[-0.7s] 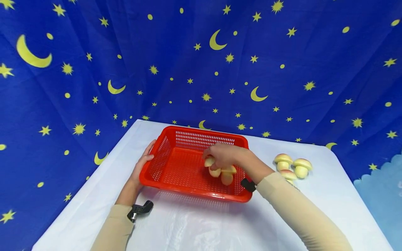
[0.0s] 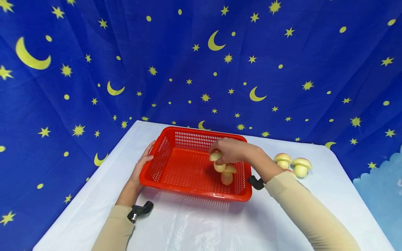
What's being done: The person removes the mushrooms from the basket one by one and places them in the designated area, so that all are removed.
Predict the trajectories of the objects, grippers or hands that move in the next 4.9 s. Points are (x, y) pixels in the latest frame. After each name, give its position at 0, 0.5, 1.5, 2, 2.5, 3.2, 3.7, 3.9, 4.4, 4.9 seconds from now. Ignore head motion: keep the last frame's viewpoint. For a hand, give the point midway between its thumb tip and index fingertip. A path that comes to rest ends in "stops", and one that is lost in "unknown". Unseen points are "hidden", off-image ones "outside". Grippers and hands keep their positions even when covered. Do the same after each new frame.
yellow toy mushroom: (219, 161) (224, 158) (230, 152) (235, 149) (240, 148) (247, 149) (253, 150) (254, 151) (260, 153) (269, 155)
right hand: (211, 160) (217, 157) (225, 151) (229, 148) (235, 146) (242, 147) (250, 148) (251, 148) (255, 152) (263, 153)

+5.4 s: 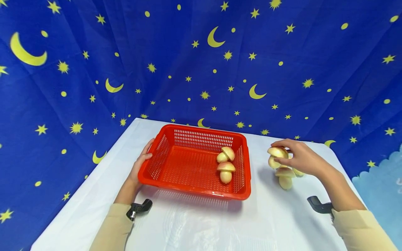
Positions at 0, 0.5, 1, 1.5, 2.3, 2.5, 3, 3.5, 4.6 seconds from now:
yellow toy mushroom: (276, 156) (288, 158) (297, 163) (303, 168) (306, 176) (306, 178) (305, 181) stops
right hand: (271, 155) (283, 156) (292, 160) (298, 165) (301, 174) (300, 176) (299, 179) (299, 179) (299, 173)

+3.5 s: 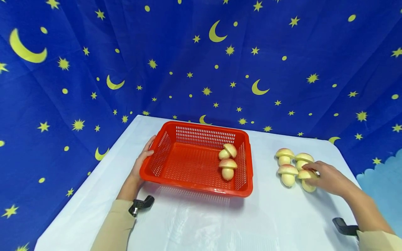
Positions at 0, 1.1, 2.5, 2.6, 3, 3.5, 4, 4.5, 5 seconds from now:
right hand: (302, 176) (302, 170) (290, 154) (287, 153) (282, 150) (277, 147) (270, 145) (263, 143) (256, 139)

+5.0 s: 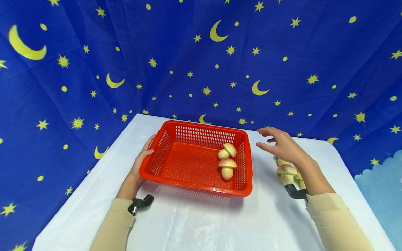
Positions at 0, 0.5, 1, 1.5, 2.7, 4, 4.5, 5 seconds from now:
right hand: (256, 139) (249, 137) (241, 137) (235, 138) (223, 141) (224, 150) (224, 147) (227, 143)

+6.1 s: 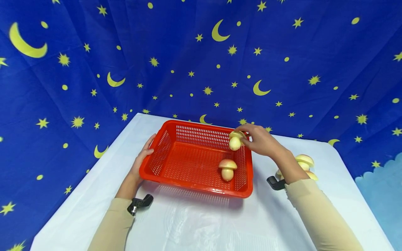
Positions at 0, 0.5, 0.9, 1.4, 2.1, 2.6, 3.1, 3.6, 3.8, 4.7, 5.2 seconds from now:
yellow toy mushroom: (236, 140) (239, 138) (244, 137) (253, 137) (268, 142) (276, 144) (282, 146) (291, 147) (293, 149) (303, 153) (310, 154)
right hand: (237, 136) (240, 134) (245, 133) (255, 133) (269, 138) (275, 140) (281, 142) (291, 144) (293, 145) (303, 149) (310, 151)

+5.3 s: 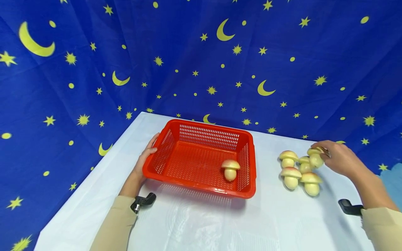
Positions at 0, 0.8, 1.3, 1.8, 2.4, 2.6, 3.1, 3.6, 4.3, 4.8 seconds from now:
yellow toy mushroom: (316, 157) (322, 159) (326, 162) (328, 165) (326, 169) (326, 170) (324, 171) (324, 171) (323, 170) (322, 169)
right hand: (315, 153) (322, 156) (327, 159) (327, 162) (326, 166) (325, 166) (322, 167) (322, 166) (321, 165) (320, 163)

